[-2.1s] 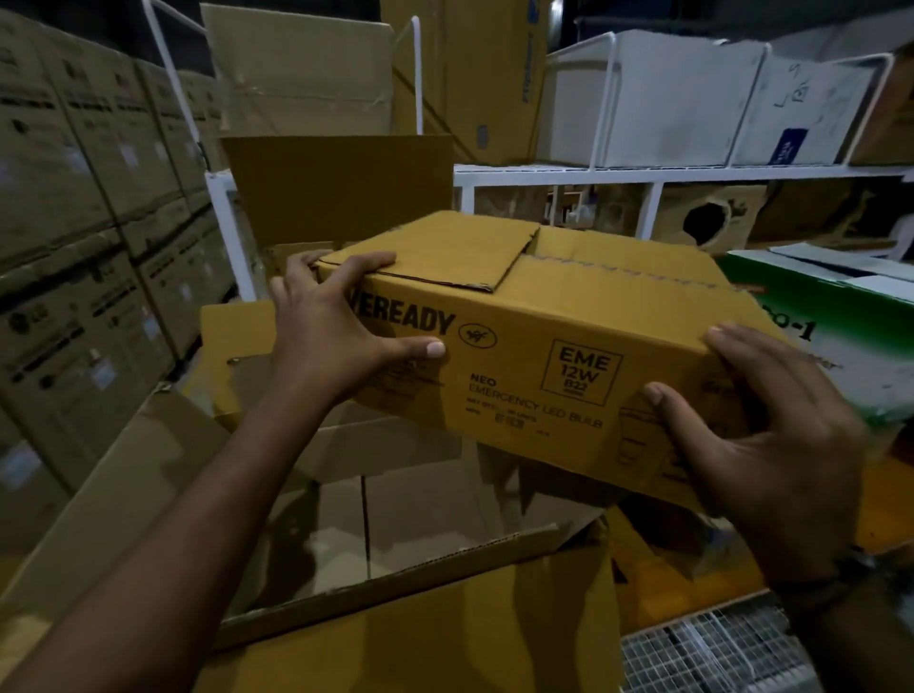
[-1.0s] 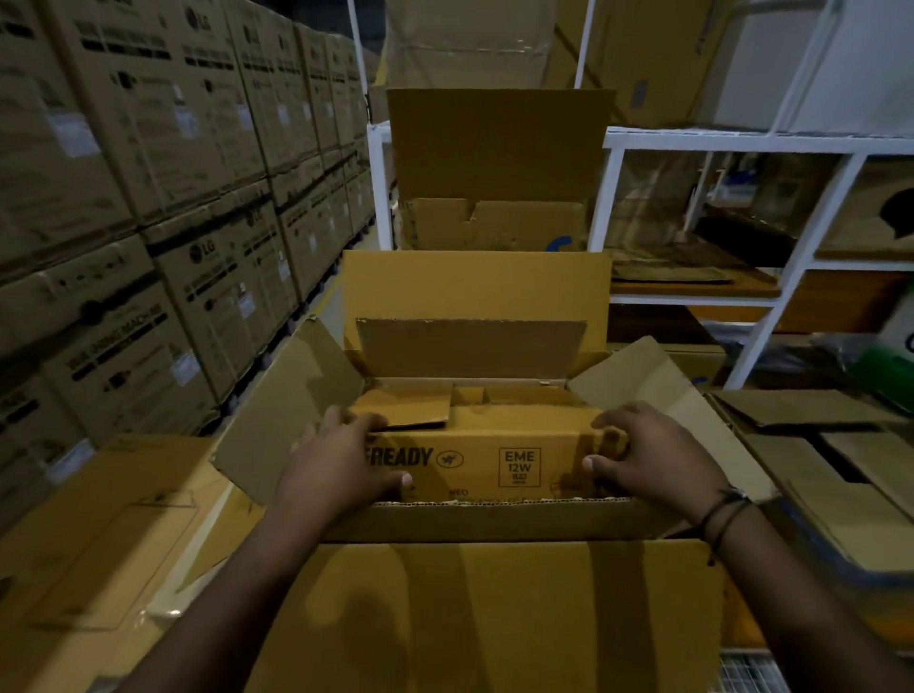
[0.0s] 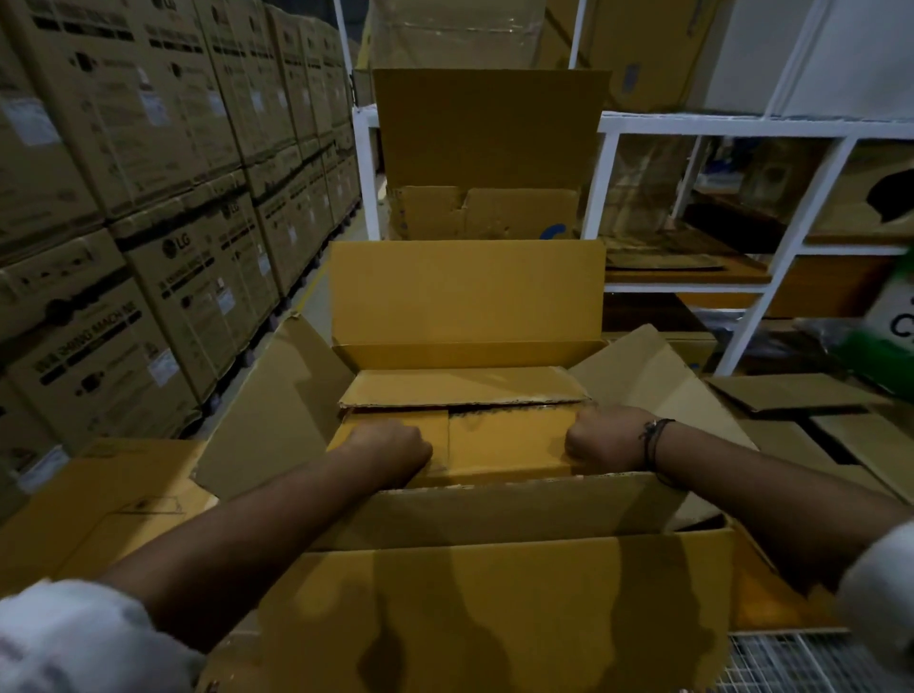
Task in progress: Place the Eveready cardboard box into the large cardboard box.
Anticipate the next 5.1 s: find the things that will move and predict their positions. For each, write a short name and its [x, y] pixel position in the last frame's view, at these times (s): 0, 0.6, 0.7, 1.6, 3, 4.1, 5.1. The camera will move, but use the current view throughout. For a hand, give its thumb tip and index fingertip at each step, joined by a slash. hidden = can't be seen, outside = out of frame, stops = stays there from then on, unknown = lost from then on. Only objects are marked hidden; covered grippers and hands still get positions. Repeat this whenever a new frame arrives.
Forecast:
yellow Eveready cardboard box: [478, 450] [487, 480] [494, 482] [481, 466] [474, 483] [479, 468] [477, 435]
left hand: [412, 471]/[417, 465] [454, 509]/[469, 478] [461, 520]/[467, 491] [354, 421]/[337, 414] [457, 467]/[438, 472] [446, 485]/[441, 469] [437, 352]/[419, 350]
right hand: [576, 471]/[586, 473] [542, 500]/[562, 495] [539, 496]/[558, 491] [496, 456]/[495, 438] [507, 515]/[492, 499] [585, 436]/[587, 436] [534, 368]/[544, 365]

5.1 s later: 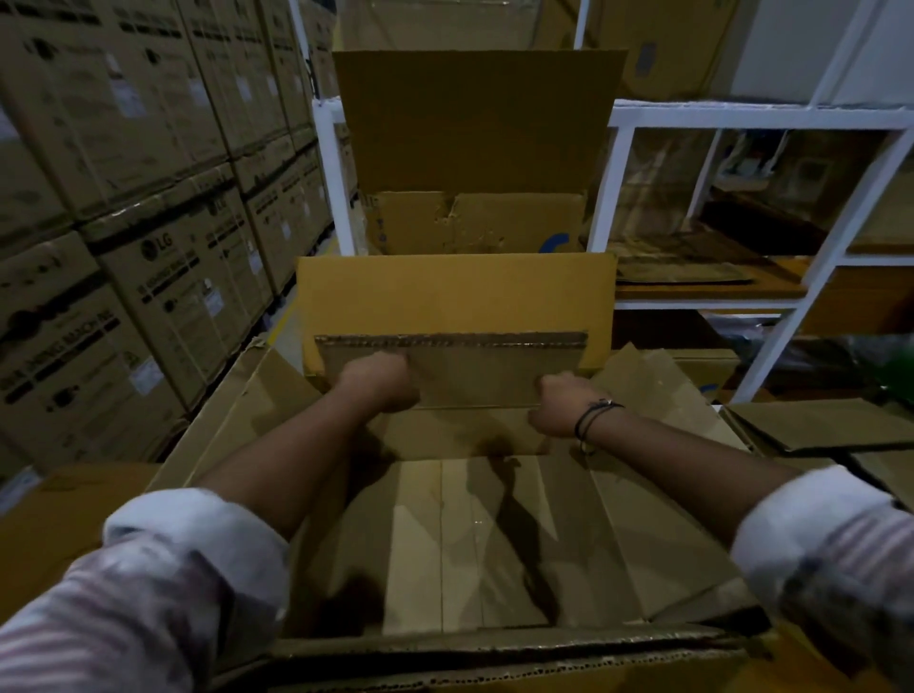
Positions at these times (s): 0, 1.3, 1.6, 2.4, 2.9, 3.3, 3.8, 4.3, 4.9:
left hand: [418, 391]/[396, 388] [349, 373]/[330, 362] [343, 384]/[334, 368] [330, 374]/[325, 364] [350, 362]/[333, 336] [370, 377]/[370, 328] [377, 377]/[387, 331] stops
right hand: [531, 411]/[544, 405] [558, 334]/[569, 367] [555, 333]/[561, 378] [548, 338]/[570, 364] [494, 363]/[503, 348] [468, 382]/[469, 349] [460, 390]/[449, 349] [511, 384]/[501, 344] [528, 371]/[534, 343]

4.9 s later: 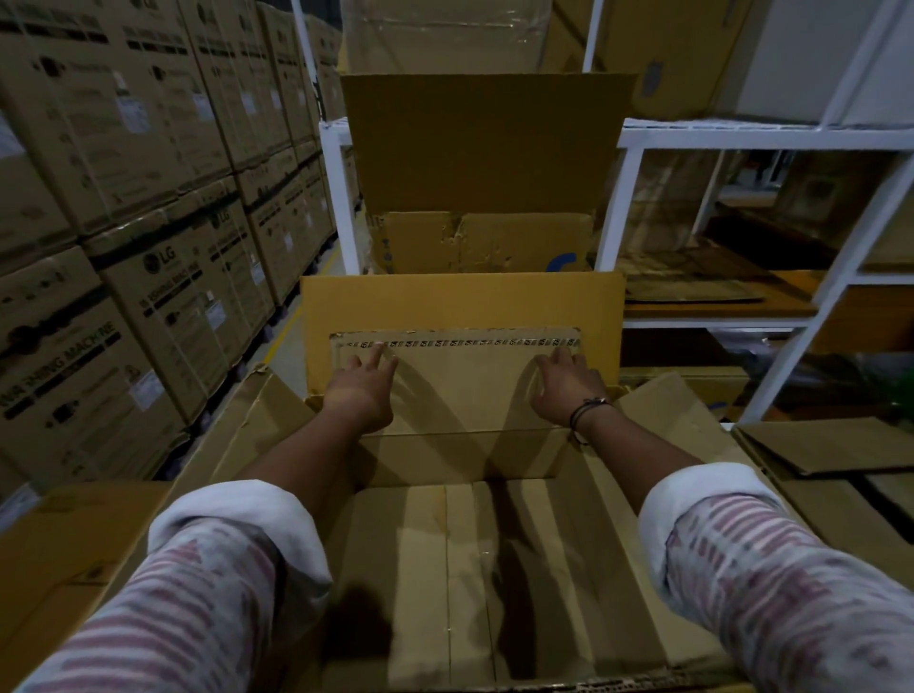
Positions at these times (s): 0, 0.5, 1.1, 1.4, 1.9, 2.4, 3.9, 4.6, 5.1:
left hand: [382, 398]/[392, 353] [384, 381]/[387, 345] [365, 386]/[362, 344] [360, 388]/[328, 350] [351, 413]/[344, 416] [352, 421]/[342, 414] [370, 358]/[358, 343] [370, 406]/[370, 365] [371, 413]/[378, 367]
right hand: [537, 394]/[542, 364] [542, 386]/[544, 358] [553, 361]/[588, 345] [559, 365]/[573, 382] [557, 378]/[572, 399] [565, 419]/[569, 422] [554, 345]/[565, 354] [531, 401]/[522, 366] [516, 399]/[519, 372]

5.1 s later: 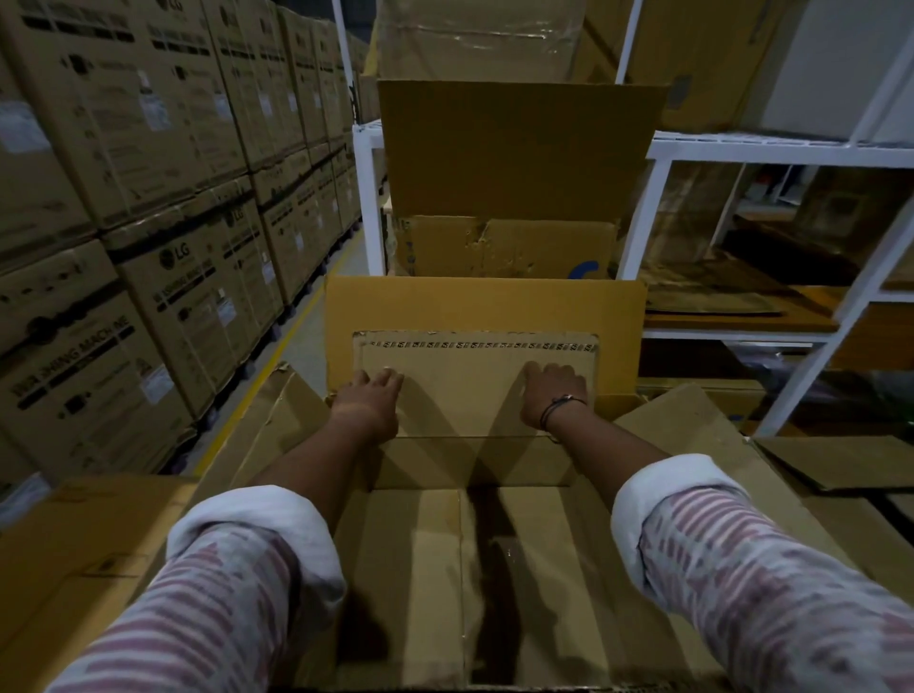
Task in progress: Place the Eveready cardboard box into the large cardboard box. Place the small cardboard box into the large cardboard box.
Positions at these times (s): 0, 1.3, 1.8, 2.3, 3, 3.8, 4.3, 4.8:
small brown cardboard box with folded flaps: [854, 493] [854, 493] [854, 493] [854, 493] [854, 493] [854, 493] outside outside
left hand: [391, 414]/[399, 369] [400, 388]/[403, 366] [411, 381]/[410, 371] [432, 361]/[431, 356] [633, 376]/[631, 369] outside outside [886, 573]/[855, 544]
right hand: [536, 406]/[539, 378] [537, 394]/[533, 372] [538, 399]/[539, 377] [556, 374]/[551, 354] [758, 416]/[756, 392] outside outside [905, 651]/outside

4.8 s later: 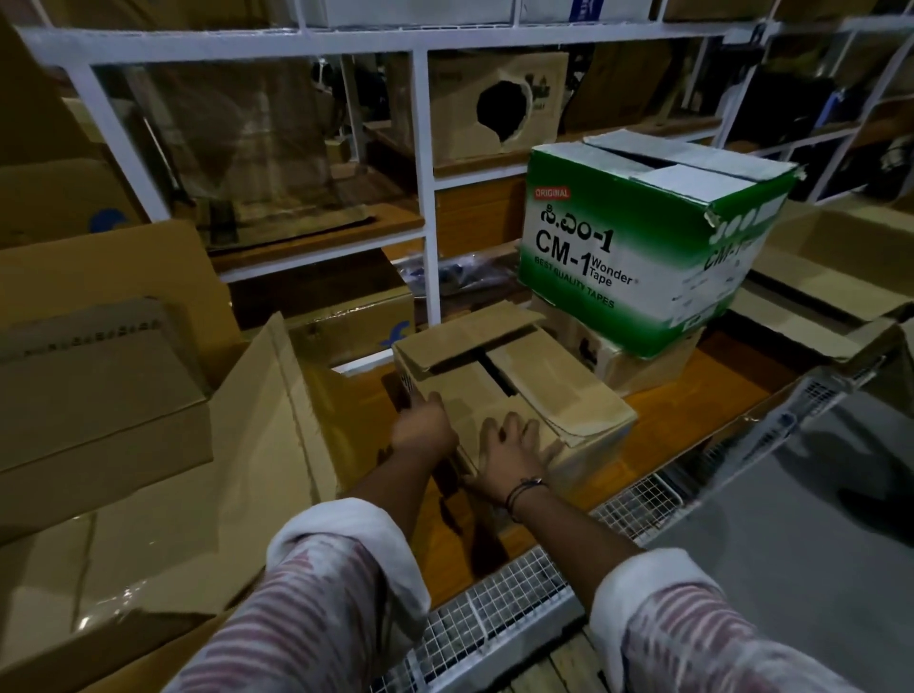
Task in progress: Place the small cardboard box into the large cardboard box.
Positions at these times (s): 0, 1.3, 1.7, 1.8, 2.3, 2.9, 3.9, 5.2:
yellow Eveready cardboard box: [100, 507] [100, 507] [100, 507] [100, 507] [100, 507] [100, 507] [100, 507] [118, 550]
small brown cardboard box with folded flaps: [511, 393] [546, 434] [535, 441] [528, 442] [506, 444] [486, 419] [502, 362] [502, 362]
left hand: [452, 423]/[439, 407] [512, 483]/[472, 424] [501, 510]/[460, 461] [501, 516]/[455, 471] [485, 538]/[438, 493] [469, 513]/[433, 474] [59, 438]/[57, 439] [19, 383]/outside
right hand: [460, 479]/[491, 423] [627, 532]/[625, 454] [629, 532]/[613, 448] [626, 533]/[608, 448] [613, 526]/[588, 446] [589, 467]/[569, 433] [135, 436]/[154, 414] [99, 426]/[112, 411]

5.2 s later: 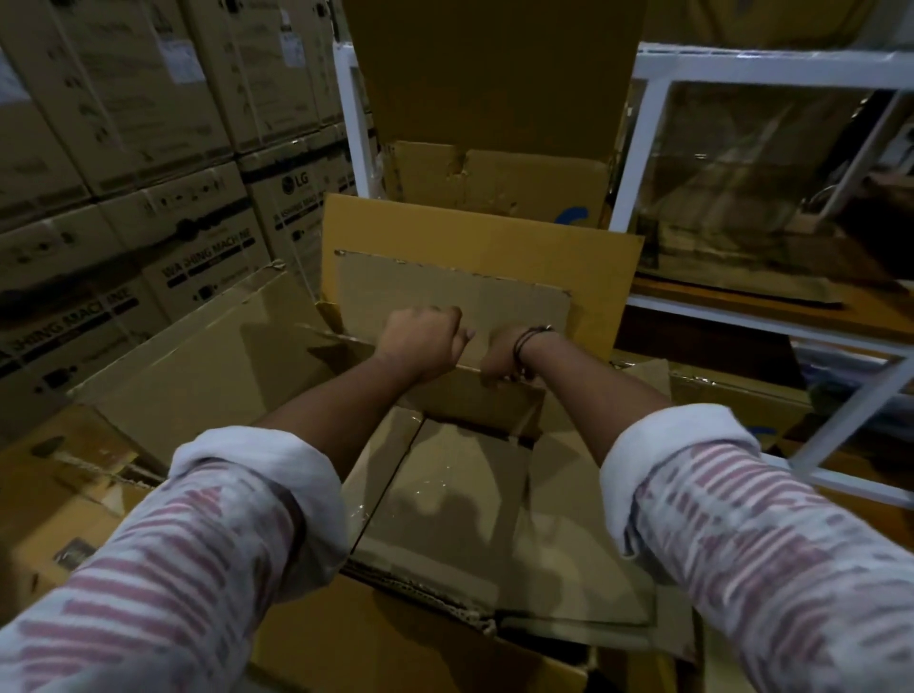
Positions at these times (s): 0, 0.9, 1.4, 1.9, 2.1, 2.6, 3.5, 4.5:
yellow Eveready cardboard box: [436, 472] [440, 453] [440, 451] [441, 452] [440, 453] [436, 456] [432, 459] [430, 461]
left hand: [469, 327]/[448, 327] [462, 363]/[452, 347] [463, 375]/[462, 347] [457, 379]/[456, 349] [456, 379]/[455, 350] [457, 366]/[455, 337] [420, 376]/[417, 348] [404, 376]/[400, 349]
right hand: [485, 383]/[499, 376] [537, 329]/[552, 358] [535, 341]/[545, 366] [536, 342]/[548, 374] [535, 341]/[552, 367] [540, 318]/[556, 345] [553, 306]/[561, 342] [543, 303]/[565, 329]

